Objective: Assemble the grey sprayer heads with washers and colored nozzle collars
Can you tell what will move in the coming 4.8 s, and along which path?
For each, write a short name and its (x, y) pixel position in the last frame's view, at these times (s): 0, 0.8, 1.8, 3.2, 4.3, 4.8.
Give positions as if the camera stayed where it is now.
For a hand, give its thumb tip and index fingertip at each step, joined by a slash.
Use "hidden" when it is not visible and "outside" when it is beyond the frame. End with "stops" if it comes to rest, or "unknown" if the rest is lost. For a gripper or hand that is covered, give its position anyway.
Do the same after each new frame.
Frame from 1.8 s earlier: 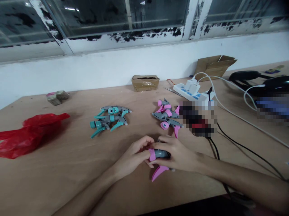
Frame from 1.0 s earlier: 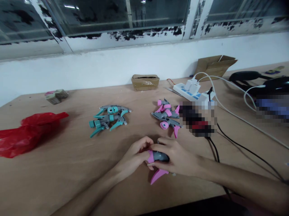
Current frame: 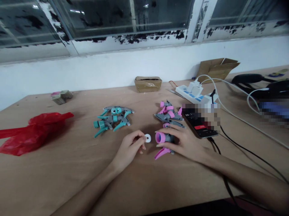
grey sprayer head with pink collar and trigger: (166, 141) (165, 144) (164, 150) (164, 146) (161, 155) (164, 155)
white washer: (148, 138) (153, 139) (158, 145) (161, 144) (159, 150) (163, 151)
left hand: (148, 138)/(147, 144) (151, 143)/(151, 138) (155, 147)/(156, 148) (156, 147)/(160, 145) (160, 156)/(158, 143) (159, 157)/(167, 147)
right hand: (160, 146)/(157, 135) (159, 150)/(160, 139) (158, 157)/(156, 144) (161, 150)/(158, 139) (161, 160)/(152, 135) (162, 158)/(152, 145)

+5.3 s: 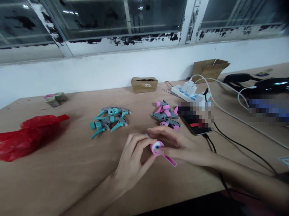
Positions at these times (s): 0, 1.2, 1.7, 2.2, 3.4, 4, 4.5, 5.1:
grey sprayer head with pink collar and trigger: (159, 150) (153, 149) (152, 145) (143, 118) hidden hidden hidden hidden
white washer: (157, 147) (150, 147) (151, 142) hidden hidden hidden hidden hidden
grey sprayer head with teal collar and trigger: (120, 121) (120, 121) (120, 121) hidden (120, 138) (152, 136) (153, 144) (162, 144)
bunch of grey and pink sprayer heads: (166, 115) (166, 115) (166, 115) (166, 115) (157, 110) (152, 106) stops
left hand: (154, 151)/(157, 144) (155, 150)/(156, 138) (153, 148)/(148, 133) (128, 125)/(124, 119) (116, 141)/(114, 136) (150, 142)/(146, 136) (151, 142)/(145, 141) (152, 143)/(154, 143)
right hand: (158, 153)/(149, 134) (148, 147)/(151, 147) (152, 149)/(145, 134) (139, 112)/(143, 115) (151, 133)/(151, 111) (151, 123)/(152, 102) (149, 148)/(146, 142) (154, 155)/(157, 144)

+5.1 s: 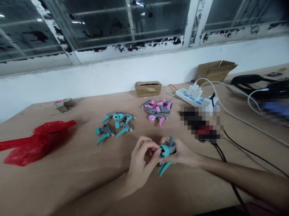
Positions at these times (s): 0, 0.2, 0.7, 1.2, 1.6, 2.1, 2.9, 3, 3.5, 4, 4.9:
grey sprayer head with teal collar and trigger: (168, 152) (170, 149) (169, 146) (169, 146) (169, 146) (169, 146) (170, 144) (171, 144) (168, 144) (171, 139) (172, 138)
white washer: hidden hidden hidden hidden hidden hidden hidden hidden hidden (162, 145) (151, 136)
left hand: (158, 151)/(160, 151) (158, 151)/(163, 149) (155, 147)/(162, 145) (156, 145)/(161, 144) (155, 145)/(160, 144) (156, 145)/(159, 147) (159, 147)/(162, 147) (160, 147)/(163, 148) (155, 146)/(158, 149) (155, 144)/(157, 148) (150, 135)/(152, 135)
right hand: (161, 164)/(163, 152) (161, 162)/(162, 151) (160, 157)/(159, 144) (163, 157)/(158, 143) (164, 158)/(157, 143) (165, 158)/(155, 144) (165, 157)/(158, 143) (165, 157)/(159, 144) (163, 157)/(156, 143) (166, 151)/(158, 138) (165, 129)/(163, 137)

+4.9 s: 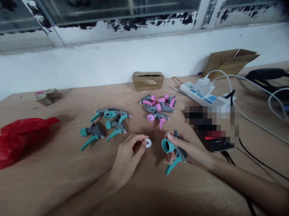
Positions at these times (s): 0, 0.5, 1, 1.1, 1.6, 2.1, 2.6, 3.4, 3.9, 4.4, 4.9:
grey sprayer head with teal collar and trigger: (175, 151) (173, 153) (174, 155) (173, 154) (172, 152) (172, 155) (169, 169) (173, 164) stops
white washer: (148, 143) (147, 145) (146, 146) (147, 146) (146, 145) (152, 149) (161, 160) (162, 158) (162, 158) hidden hidden
left hand: (147, 142)/(150, 141) (145, 142)/(150, 142) (143, 141)/(148, 141) (144, 142)/(148, 142) (149, 149)/(149, 144) (147, 145)/(152, 146) (155, 154)/(162, 154) (159, 162)/(161, 160) (159, 161)/(161, 159) (159, 158)/(163, 157) (160, 162)/(164, 165)
right hand: (167, 136)/(163, 144) (164, 143)/(166, 149) (163, 145)/(164, 134) (161, 148)/(163, 137) (159, 155)/(162, 143) (159, 162)/(158, 146) (158, 178)/(157, 156) (158, 173)/(160, 155) stops

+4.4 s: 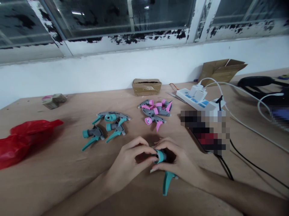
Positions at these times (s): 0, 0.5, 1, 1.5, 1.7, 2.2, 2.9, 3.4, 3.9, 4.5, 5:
grey sprayer head with teal collar and trigger: (166, 160) (167, 161) (167, 161) (166, 161) (163, 162) (121, 153) (135, 121) (112, 127) (108, 125) stops
grey sprayer head with teal collar and trigger: (94, 134) (94, 134) (94, 134) (94, 134) (94, 134) (94, 134) (91, 142) (103, 175) (107, 186) (147, 166) (148, 144)
bunch of grey and teal sprayer heads: (113, 122) (113, 122) (113, 122) (113, 122) (113, 122) (113, 122) (117, 131) (139, 168) (135, 175) (163, 162) (160, 142)
left hand: (155, 157)/(158, 156) (155, 160)/(159, 164) (156, 159)/(156, 160) (154, 158)/(156, 161) (149, 153)/(152, 154) (92, 133)/(89, 125) (126, 137)/(118, 120) (148, 200)/(141, 155) (116, 194)/(119, 165) (156, 179)/(154, 155) (158, 152)/(154, 136)
right hand: (153, 169)/(156, 153) (152, 171)/(155, 154) (153, 170)/(155, 154) (152, 170)/(156, 156) (150, 171)/(154, 158) (107, 162)/(117, 148) (120, 119)/(129, 117) (97, 130)/(107, 125) (115, 160)/(117, 135) (155, 175)/(149, 148) (155, 147)/(150, 132)

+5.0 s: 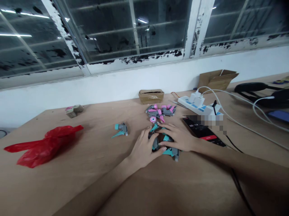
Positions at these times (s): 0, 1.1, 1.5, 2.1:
grey sprayer head with teal collar and trigger: (155, 145) (131, 165) stops
bunch of grey and teal sprayer heads: (167, 142) (172, 162) stops
bunch of grey and pink sprayer heads: (160, 113) (156, 113) (158, 114) (160, 119)
left hand: (165, 149)/(161, 136) (133, 144)/(133, 135) (155, 110)/(154, 106) (153, 111)/(154, 111)
right hand: (162, 145)/(157, 133) (156, 124)/(157, 112) (158, 119)/(158, 107) (166, 125)/(165, 107)

